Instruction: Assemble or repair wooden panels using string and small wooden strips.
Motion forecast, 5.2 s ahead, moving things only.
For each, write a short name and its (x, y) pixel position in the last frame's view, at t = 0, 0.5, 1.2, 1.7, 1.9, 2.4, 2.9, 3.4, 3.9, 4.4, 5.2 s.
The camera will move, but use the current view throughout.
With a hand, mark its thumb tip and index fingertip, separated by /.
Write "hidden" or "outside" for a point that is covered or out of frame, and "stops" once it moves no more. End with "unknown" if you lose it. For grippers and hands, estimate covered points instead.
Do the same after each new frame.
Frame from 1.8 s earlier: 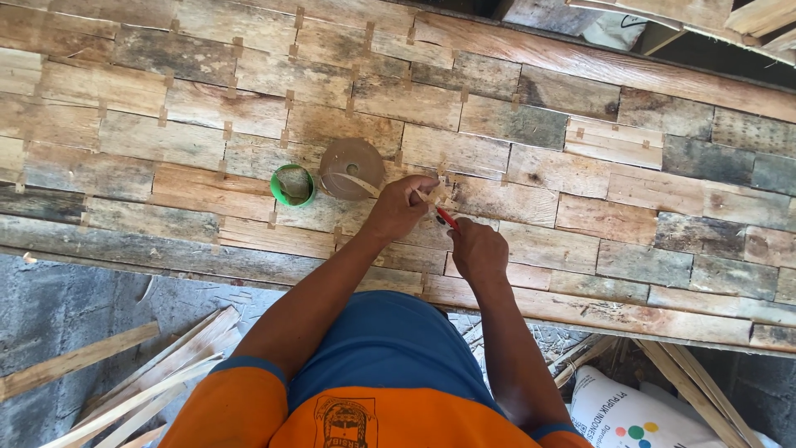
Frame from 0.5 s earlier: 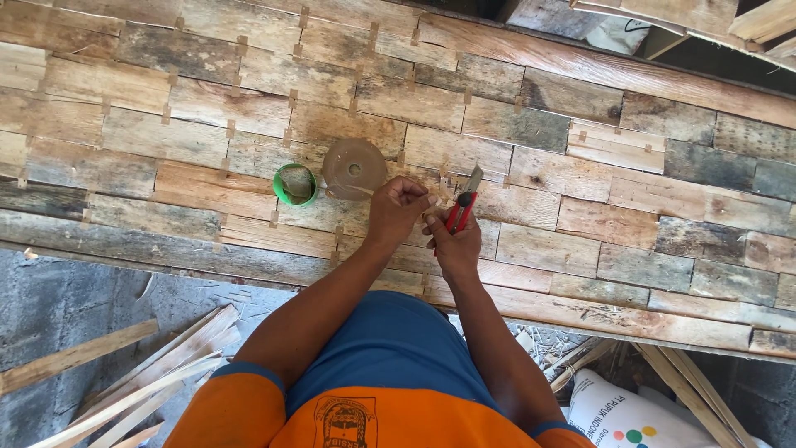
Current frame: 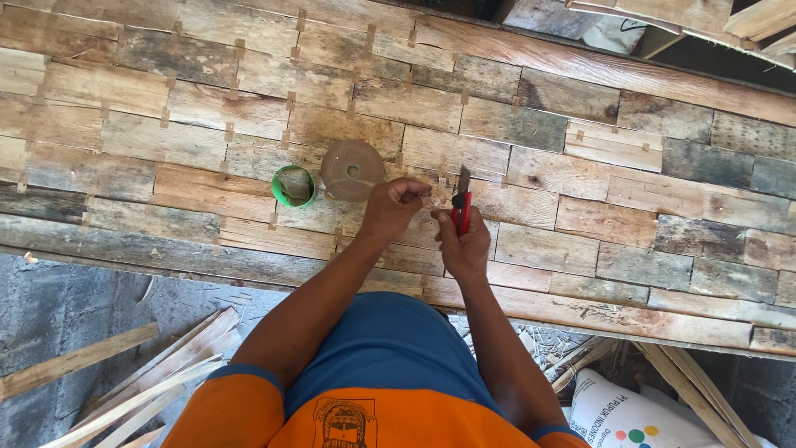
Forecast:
red utility knife: (461, 205) (455, 223) (450, 220) (452, 223) (460, 223) (461, 199) (447, 196) (448, 219) (444, 220) (437, 217) (541, 230)
loose end of brown paper tape roll: (363, 184) (360, 187) (363, 188) (366, 188) (366, 188) (364, 191) (356, 192) (349, 191) (350, 192) (354, 191) (353, 170)
left hand: (427, 199)/(429, 188) (418, 202)/(431, 187) (420, 204)/(437, 187) (428, 198)/(437, 175) (433, 195)/(434, 175) (430, 198)/(420, 188) (419, 204)/(420, 197) (408, 191)/(422, 178) (411, 198)/(427, 182) (413, 200)/(430, 183) (412, 216)/(411, 205)
right hand: (439, 216)/(446, 212) (451, 230)/(457, 216) (448, 229)/(452, 217) (453, 236)/(462, 237) (460, 238)/(469, 239) (433, 216)/(446, 200) (418, 208)/(426, 203) (444, 226)/(450, 217) (442, 227)/(446, 214) (439, 231)/(446, 226) (530, 238)/(543, 238)

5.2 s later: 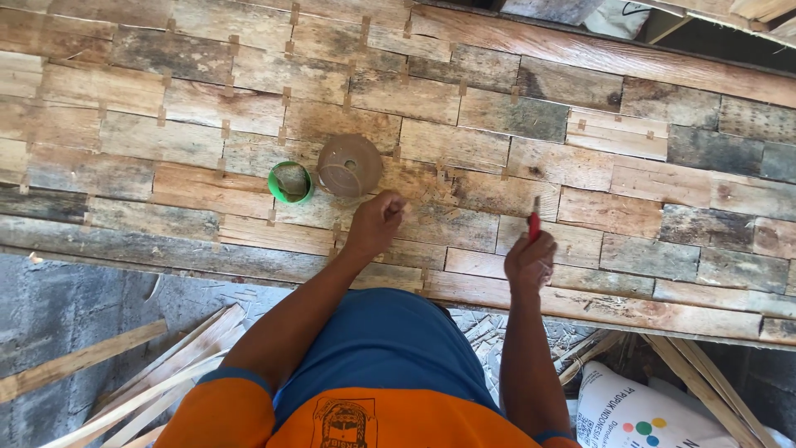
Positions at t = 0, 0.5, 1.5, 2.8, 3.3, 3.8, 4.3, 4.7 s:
red utility knife: (534, 225) (542, 230) (529, 248) stops
small piece of brown paper tape: hidden hidden (369, 263) (269, 185) (259, 198) (276, 191) (281, 187) (285, 187)
left hand: (403, 214)/(401, 203) (373, 243)/(376, 237) (369, 259)/(373, 258) (254, 194)/(264, 203) (263, 195)/(266, 196) (271, 199)/(261, 193) (286, 184)/(274, 183) (285, 184)/(273, 186)
right hand: (523, 234)/(536, 233) (531, 238)/(554, 234) (379, 258)/(377, 258) (280, 187)/(286, 188) (256, 205)/(257, 194) (280, 193)/(290, 198) stops

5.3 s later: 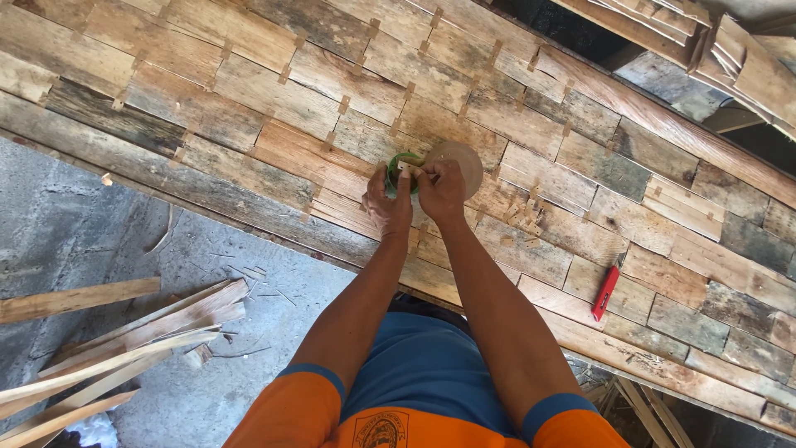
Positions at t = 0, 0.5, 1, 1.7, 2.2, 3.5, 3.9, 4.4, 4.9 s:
small piece of brown paper tape: (409, 168) (412, 167) (420, 171) (411, 178) (404, 172) (412, 183) (440, 194) (490, 172) (493, 144)
left hand: (409, 173)/(384, 166) (412, 162)/(388, 164) (395, 163)/(376, 161) (402, 182)/(397, 182) (400, 179)/(394, 184) (403, 189)/(398, 189) (434, 199)/(431, 201) (434, 231)/(423, 221) (419, 261)/(406, 247)
right hand: (418, 170)/(424, 171) (415, 168)/(421, 175) (432, 175)/(437, 175) (421, 177)/(425, 174) (405, 179)/(416, 166) (441, 175)/(444, 167) (452, 191)/(447, 185) (491, 173)/(488, 173) (494, 142)/(497, 143)

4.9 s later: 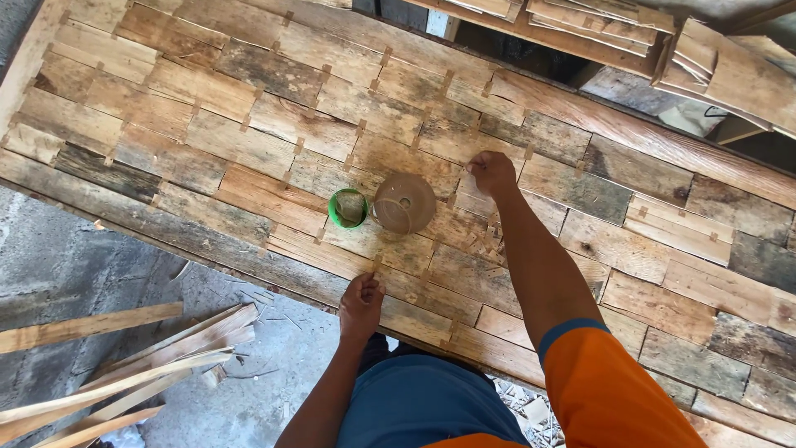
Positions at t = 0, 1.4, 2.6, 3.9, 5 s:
right hand: (468, 167)/(472, 167) (461, 170)/(470, 168) (463, 160)/(479, 156) (461, 165)/(480, 156) (464, 150)/(481, 158)

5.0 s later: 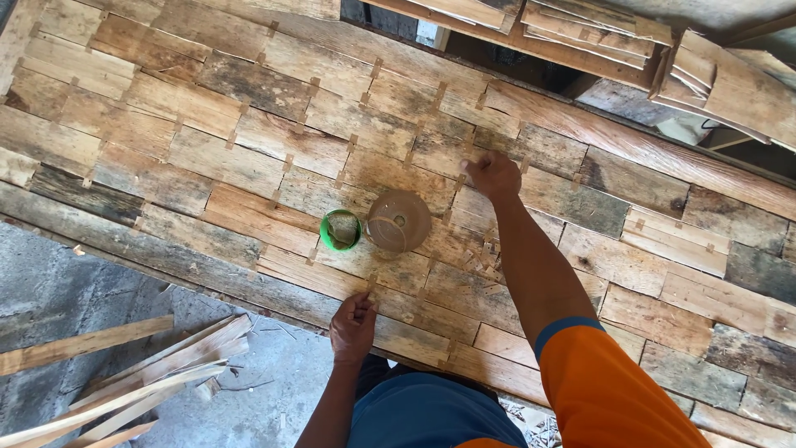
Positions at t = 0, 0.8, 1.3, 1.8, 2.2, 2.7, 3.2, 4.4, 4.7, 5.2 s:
small piece of brown paper tape: (463, 174) (460, 187) (450, 214) (450, 214) (450, 214) hidden hidden hidden hidden hidden
small piece of brown paper tape: hidden hidden hidden hidden (497, 240) (442, 254) (355, 252) (358, 225) stops
left hand: (377, 306)/(368, 294) (378, 307)/(368, 293) (375, 307)/(365, 293) (381, 309)/(372, 293) (382, 313)/(372, 293) (386, 293)/(382, 282) (351, 253)/(352, 251) (353, 223)/(339, 219) stops
right hand: (461, 165)/(480, 173) (454, 198)/(475, 168) (523, 255)/(523, 253) (497, 256)/(501, 244) (496, 240)/(497, 238) (448, 250)/(445, 248) (361, 252)/(362, 247) (352, 229)/(363, 230) (357, 233)/(366, 232) (354, 222)/(367, 220)

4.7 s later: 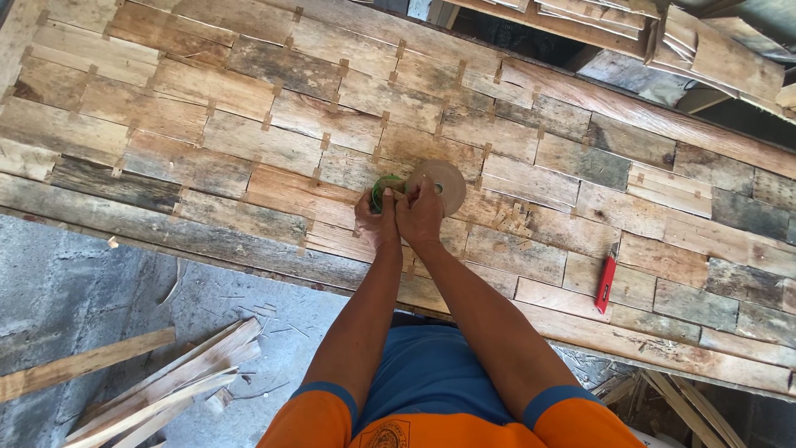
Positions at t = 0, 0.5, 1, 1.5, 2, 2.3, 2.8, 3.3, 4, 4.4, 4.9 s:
small piece of brown paper tape: (397, 192) (395, 187) (396, 187) (396, 190) (397, 193) (396, 192) (394, 185) (392, 187) (387, 185) (390, 197) (433, 219)
left hand: (390, 189)/(372, 191) (393, 186)/(374, 187) (388, 183)/(378, 189) (388, 193)/(380, 180) (394, 199)/(387, 199) (388, 201)/(384, 204) (385, 195)/(383, 198) (388, 195)/(382, 199) (388, 198)/(380, 198) (383, 206)/(380, 204) (434, 224)/(428, 225)
right hand: (403, 196)/(413, 193) (399, 186)/(412, 183) (403, 194)/(414, 188) (406, 189)/(414, 175) (405, 191)/(408, 175) (404, 189)/(408, 176) (392, 190)/(400, 176) (398, 182)/(401, 180) (388, 189)/(399, 181) (408, 175)/(411, 174) (437, 211)/(438, 210)

